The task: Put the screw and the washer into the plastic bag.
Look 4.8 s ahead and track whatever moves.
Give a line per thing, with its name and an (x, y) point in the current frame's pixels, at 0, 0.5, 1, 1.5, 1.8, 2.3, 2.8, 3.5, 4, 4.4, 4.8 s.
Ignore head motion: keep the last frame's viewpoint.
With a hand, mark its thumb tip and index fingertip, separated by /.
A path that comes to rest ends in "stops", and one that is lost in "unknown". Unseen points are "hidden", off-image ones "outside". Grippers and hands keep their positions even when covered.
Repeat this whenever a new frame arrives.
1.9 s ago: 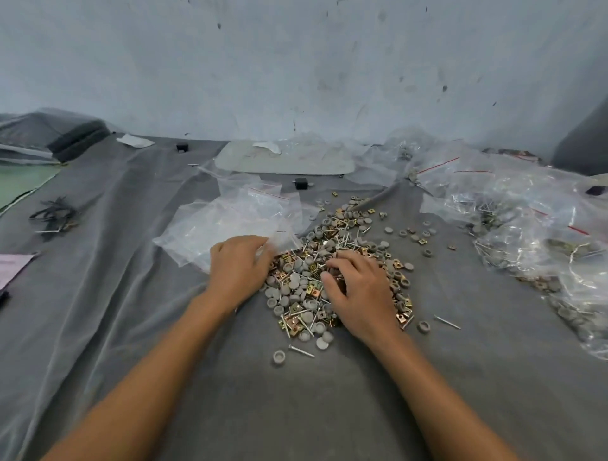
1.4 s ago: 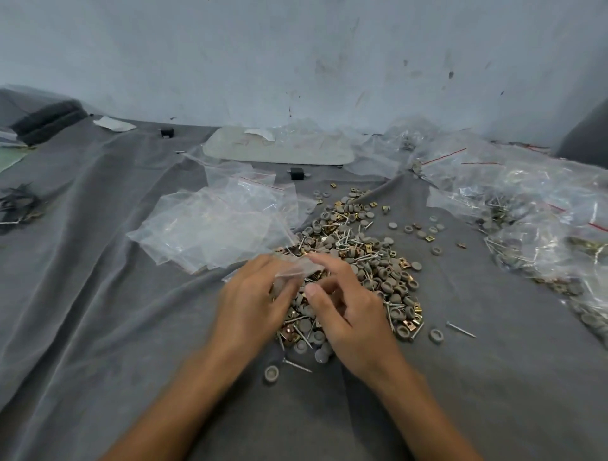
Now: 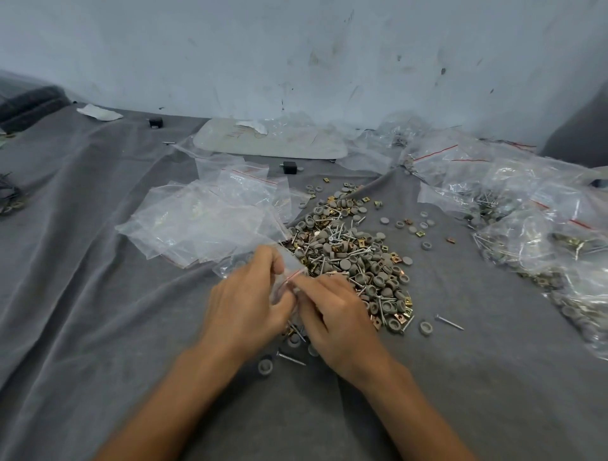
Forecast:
small clear zip bag: (271, 269) (277, 252) (266, 267) (240, 267) (239, 266) (243, 275) (243, 276) (245, 279) (248, 278) (248, 278) (253, 278)
long silver screw: hidden hidden hidden hidden (325, 295) (340, 266) hidden hidden hidden hidden hidden
left hand: (295, 292)/(280, 275) (276, 273)/(279, 252) (252, 266)/(265, 251) (268, 275)/(279, 256) (271, 277)/(284, 246) (276, 280)/(285, 245) (280, 283)/(288, 247) (286, 286)/(294, 249) (287, 279)/(299, 249) (289, 281)/(299, 249) (292, 280)/(303, 246)
right hand: (301, 292)/(290, 274) (340, 281)/(328, 276) (328, 293)/(328, 274) (342, 273)/(339, 272) (337, 285)/(329, 286) (341, 266)/(341, 269) (366, 262)/(362, 260) (368, 256)/(369, 272) (357, 274)/(359, 281) (356, 275)/(355, 281) (318, 273)/(317, 277)

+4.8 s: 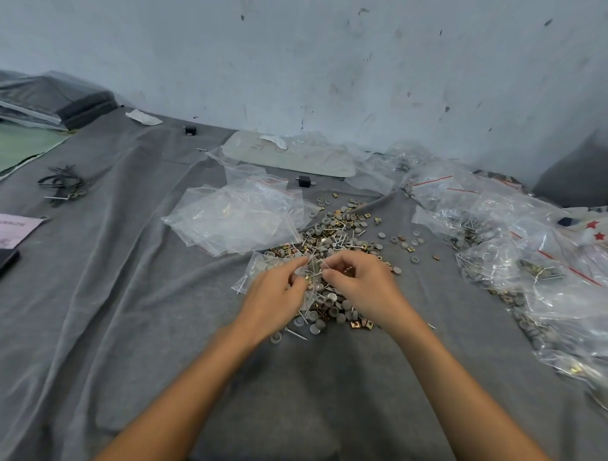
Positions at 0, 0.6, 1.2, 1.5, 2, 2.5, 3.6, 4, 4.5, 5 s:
small clear zip bag: (273, 269) (285, 266) (298, 261) (300, 267) (299, 262) (298, 263) (296, 263) (299, 263) (300, 263) (295, 260)
left hand: (302, 273)/(313, 248) (299, 266)/(309, 241) (296, 262)/(305, 237) (298, 266)/(307, 239) (294, 261)/(303, 235) (292, 260)/(301, 234) (290, 260)/(299, 234) (291, 260)/(302, 235) (292, 258)/(302, 232) (288, 259)/(297, 233)
right hand: (323, 270)/(322, 272) (332, 259)/(330, 254) (315, 340)/(324, 338) (339, 287)/(345, 295) (323, 275)/(327, 284) (305, 309)/(310, 303) (317, 283)/(323, 288) (319, 242)/(317, 242) (312, 300)/(315, 286) (327, 292)/(323, 278)

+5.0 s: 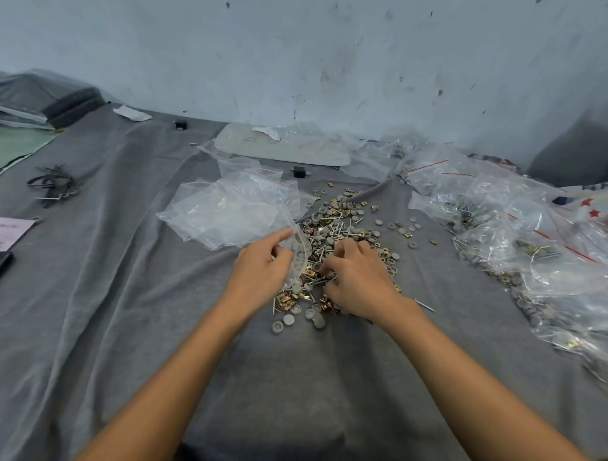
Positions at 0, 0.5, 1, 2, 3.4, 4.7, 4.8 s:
small clear zip bag: (294, 250) (296, 252) (296, 255) (296, 255) (300, 253) (301, 256) (303, 258)
right hand: (327, 280)/(322, 267) (318, 281)/(321, 269) (332, 267)/(334, 269) (306, 248)/(304, 245) (336, 259)/(340, 266) (329, 269)/(327, 272) (332, 287)/(338, 290)

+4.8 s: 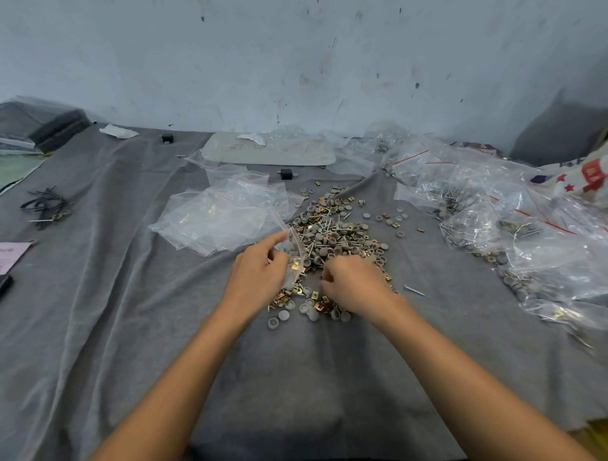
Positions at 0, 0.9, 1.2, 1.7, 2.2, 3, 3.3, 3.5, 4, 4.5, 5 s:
small clear zip bag: (292, 255) (293, 257) (294, 259) (295, 260) (293, 254) (295, 258) (286, 264) (279, 271) (262, 296) (260, 284) (263, 284)
left hand: (282, 252)/(290, 226) (288, 256)/(295, 232) (285, 256)/(293, 230) (290, 257)/(296, 230) (285, 252)/(295, 227) (295, 256)/(308, 238) (279, 265)/(295, 248) (275, 268)/(294, 252) (257, 283)/(275, 271) (246, 294)/(265, 276) (249, 291)/(253, 287)
right hand: (323, 281)/(330, 283) (305, 247)/(302, 246) (328, 260)/(325, 261) (343, 276)/(339, 276) (330, 282)/(333, 276) (294, 274)/(291, 268) (283, 275)/(285, 289) (271, 289)/(269, 292) (254, 308)/(263, 283) (265, 288)/(270, 275) (262, 292)/(267, 287)

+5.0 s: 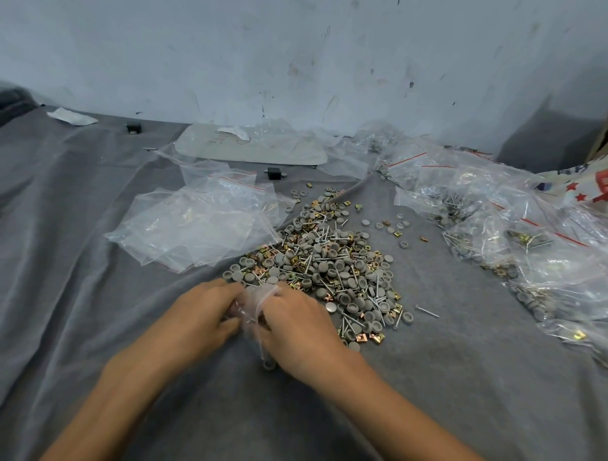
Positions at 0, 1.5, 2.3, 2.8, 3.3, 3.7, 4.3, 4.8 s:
small clear zip bag: (253, 309) (255, 290) (259, 285) (263, 281) stops
left hand: (234, 319)/(240, 314) (274, 302)/(279, 292) (266, 292)/(286, 270) (252, 283)/(275, 258) (257, 289)/(278, 260) (256, 287)/(279, 258) (256, 286)/(273, 257) (260, 290)/(276, 259)
right hand: (252, 320)/(258, 312) (327, 271)/(328, 271) (309, 262)/(307, 258) (311, 279)/(312, 282) (288, 285)/(282, 280) (307, 274)/(301, 265) (308, 284)/(307, 279) (314, 277)/(313, 274)

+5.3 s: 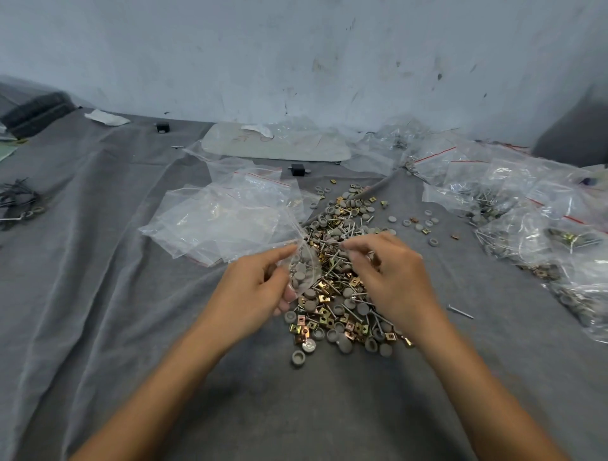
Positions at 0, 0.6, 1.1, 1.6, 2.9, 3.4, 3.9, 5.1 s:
small clear zip bag: (297, 267) (253, 213) (282, 249) (286, 247) (290, 245) (291, 249) (291, 242) (281, 239)
left hand: (284, 267)/(296, 240) (216, 191)/(235, 163) (277, 245)/(296, 234) (278, 239)/(295, 223) (273, 239)/(291, 222) (278, 243)/(297, 227) (273, 239)/(292, 222) (264, 231)/(282, 212)
right hand: (350, 251)/(341, 244) (377, 265)/(373, 262) (358, 255)/(353, 252) (292, 247)/(285, 242) (326, 250)/(318, 253) (304, 231)/(300, 234) (310, 231)/(305, 224) (318, 279)/(323, 274)

